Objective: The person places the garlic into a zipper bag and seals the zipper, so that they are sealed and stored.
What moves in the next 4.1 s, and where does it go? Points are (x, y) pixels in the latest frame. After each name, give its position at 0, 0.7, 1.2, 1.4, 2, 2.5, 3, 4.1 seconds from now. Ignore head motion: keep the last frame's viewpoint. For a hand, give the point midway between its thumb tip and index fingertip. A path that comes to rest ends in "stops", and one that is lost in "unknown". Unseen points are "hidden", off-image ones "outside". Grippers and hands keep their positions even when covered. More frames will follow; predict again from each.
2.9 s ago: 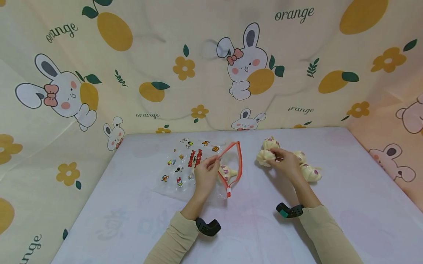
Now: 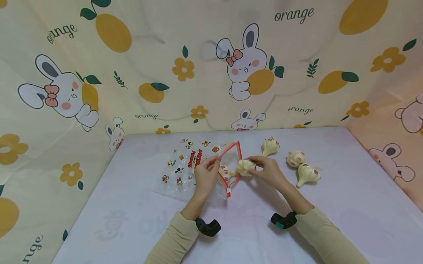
white garlic bulb: (246, 168) (240, 169) (238, 171) (238, 171) (232, 171) stops
right hand: (252, 164) (247, 166) (244, 167) (243, 167) (238, 167) (239, 168) (243, 171) (242, 172)

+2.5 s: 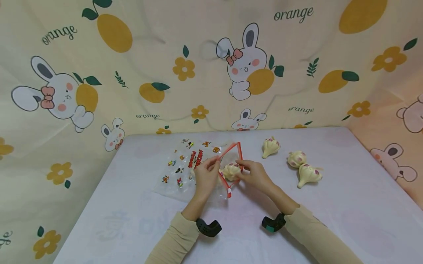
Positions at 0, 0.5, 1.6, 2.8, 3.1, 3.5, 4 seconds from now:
right hand: (240, 168) (244, 171) (242, 172) (262, 156) (266, 152) (270, 150) (274, 145)

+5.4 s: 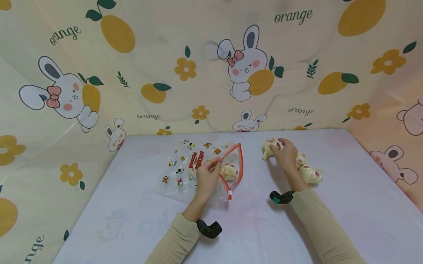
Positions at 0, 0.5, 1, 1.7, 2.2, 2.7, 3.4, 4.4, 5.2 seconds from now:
white garlic bulb: (271, 147) (271, 146) (270, 147) (270, 147) (267, 149) (265, 150) (259, 152) (253, 157) (246, 162)
right hand: (279, 142) (280, 143) (278, 145) (277, 145) (275, 147) (271, 148) (265, 150) (259, 155) (252, 160)

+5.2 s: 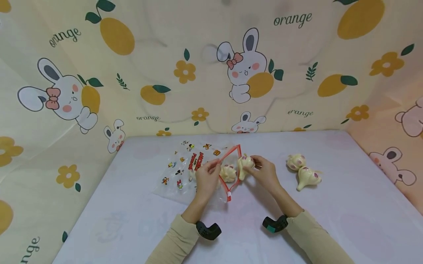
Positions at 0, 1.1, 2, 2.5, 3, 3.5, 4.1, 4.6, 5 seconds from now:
white garlic bulb: (245, 164) (242, 168) (236, 169) (235, 169) (234, 170) (231, 170) (227, 169) stops
right hand: (251, 162) (247, 165) (244, 168) (246, 169) (245, 169) (242, 170) (237, 170) (237, 170) (241, 169)

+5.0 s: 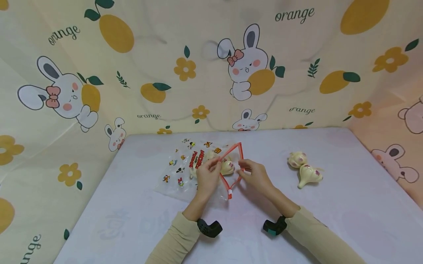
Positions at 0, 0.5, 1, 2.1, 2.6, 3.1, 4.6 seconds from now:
right hand: (242, 167) (253, 168) (264, 167) (287, 166) (294, 165) (305, 162) (319, 167)

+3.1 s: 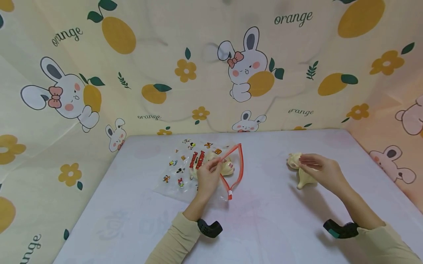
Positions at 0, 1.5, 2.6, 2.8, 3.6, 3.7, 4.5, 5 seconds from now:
white garlic bulb: (308, 177) (308, 177) (307, 174) (308, 173) (299, 173) (297, 172) (288, 170) (279, 169)
right hand: (304, 163) (318, 168) (315, 175) (314, 175) (307, 174) (306, 173) (296, 170) (287, 169)

